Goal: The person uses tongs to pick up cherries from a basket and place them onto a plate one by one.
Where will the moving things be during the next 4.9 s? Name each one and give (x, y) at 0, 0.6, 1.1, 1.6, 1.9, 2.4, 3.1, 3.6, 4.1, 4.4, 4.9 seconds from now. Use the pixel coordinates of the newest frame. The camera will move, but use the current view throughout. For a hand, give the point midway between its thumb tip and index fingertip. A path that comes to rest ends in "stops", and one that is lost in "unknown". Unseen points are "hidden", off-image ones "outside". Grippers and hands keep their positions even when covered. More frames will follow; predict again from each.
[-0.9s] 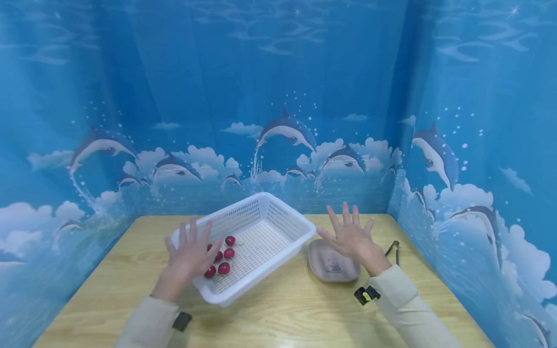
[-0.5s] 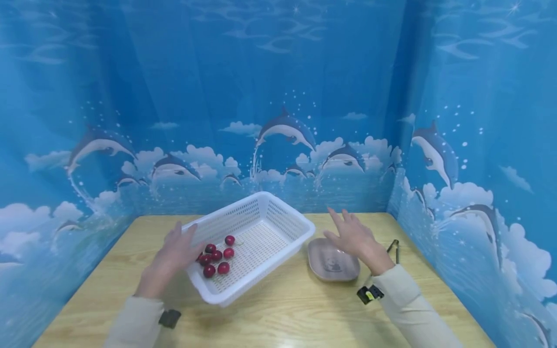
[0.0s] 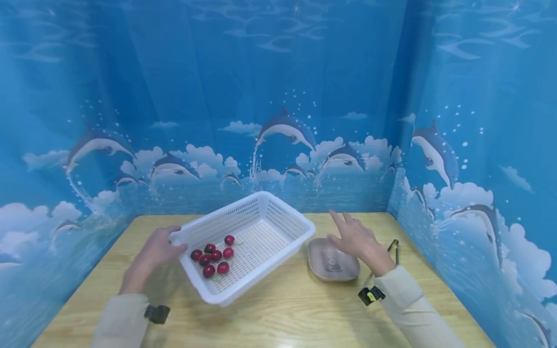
metal tongs: (393, 253) (393, 253) (393, 253) (393, 253) (393, 253) (393, 253) (381, 262) (380, 264) (372, 247) (357, 240) (343, 226)
right hand: (328, 223) (332, 225) (337, 224) (353, 227) (367, 236) (391, 254) (394, 269) (391, 272) (379, 254) (369, 243) (353, 230)

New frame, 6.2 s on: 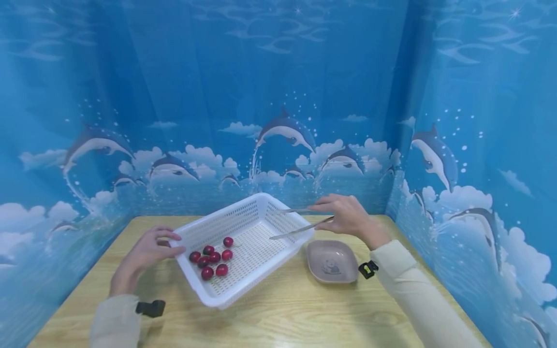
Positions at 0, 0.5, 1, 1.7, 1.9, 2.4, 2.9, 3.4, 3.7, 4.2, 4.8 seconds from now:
metal tongs: (311, 218) (291, 214) (276, 213) (257, 213) (251, 214) (244, 219) (242, 222) (243, 221) (245, 220) (250, 218) (262, 218)
right hand: (310, 220) (293, 216) (277, 212) (257, 214) (252, 215) (246, 218) (245, 221) (245, 219) (248, 219) (254, 217) (266, 218)

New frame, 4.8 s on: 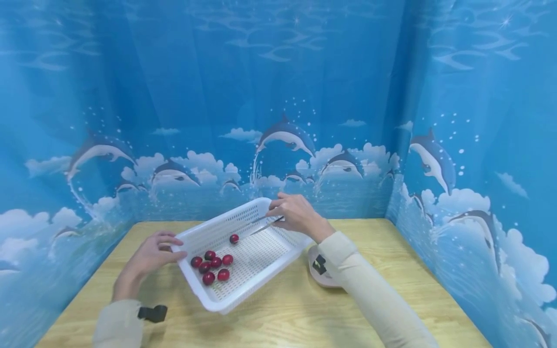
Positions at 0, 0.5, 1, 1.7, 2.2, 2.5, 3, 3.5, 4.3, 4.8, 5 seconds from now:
metal tongs: (263, 221) (258, 221) (254, 222) (256, 220) (259, 221) (260, 219) (271, 218) (285, 220) (303, 226) (306, 227) (309, 228)
red cherry: (234, 239) (239, 238) (239, 239) (240, 237) (240, 237) (237, 234) (243, 230) (254, 230) (270, 232) (273, 234) (275, 234)
right hand: (266, 222) (261, 222) (255, 223) (257, 221) (258, 224) (258, 220) (270, 220) (286, 222) (305, 228) (307, 229) (310, 230)

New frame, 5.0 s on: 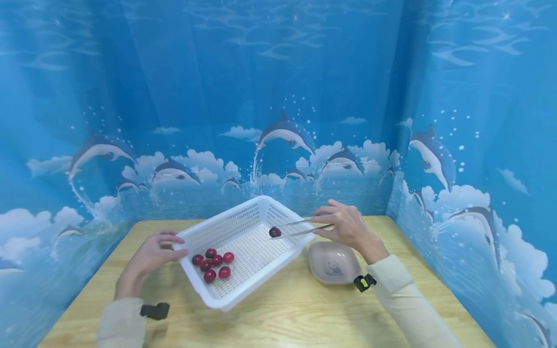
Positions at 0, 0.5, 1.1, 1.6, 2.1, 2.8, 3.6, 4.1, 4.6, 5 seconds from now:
metal tongs: (309, 225) (317, 226) (338, 231) (352, 236) (355, 240) (353, 246) (357, 240) (357, 227) (341, 222) (331, 219)
red cherry: (275, 232) (282, 232) (302, 236) (315, 240) (320, 245) (322, 252) (319, 259) stops
right hand: (310, 228) (318, 229) (340, 234) (350, 238) (356, 244) (353, 248) (359, 241) (357, 228) (342, 225) (328, 221)

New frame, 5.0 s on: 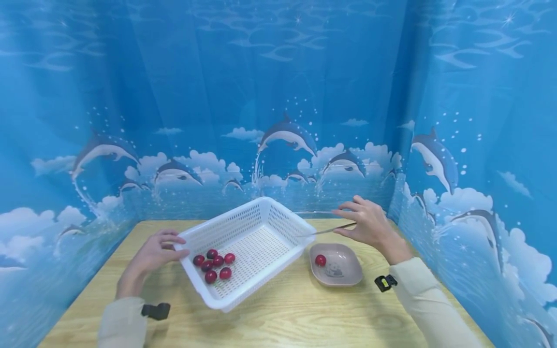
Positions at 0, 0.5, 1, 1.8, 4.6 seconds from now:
metal tongs: (332, 220) (315, 217) (293, 218) (268, 224) (239, 239)
right hand: (330, 223) (311, 220) (292, 220) (268, 225) (241, 239)

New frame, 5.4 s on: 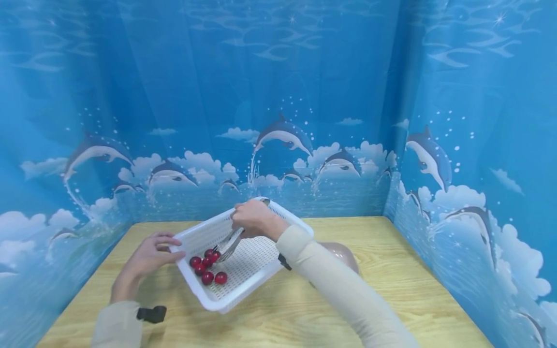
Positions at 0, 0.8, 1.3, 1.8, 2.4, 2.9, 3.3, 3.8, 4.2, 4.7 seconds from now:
metal tongs: (235, 236) (240, 227) (248, 226) (259, 227) (263, 228) (268, 230) (270, 230) (274, 229) (282, 228) (298, 228)
red cherry: (214, 256) (213, 247) (218, 242) (226, 239) (229, 241) (234, 243) (235, 243) (240, 241) (248, 240) (264, 238)
right hand: (237, 236) (245, 228) (254, 227) (263, 226) (267, 229) (271, 230) (272, 230) (278, 229) (287, 229) (303, 229)

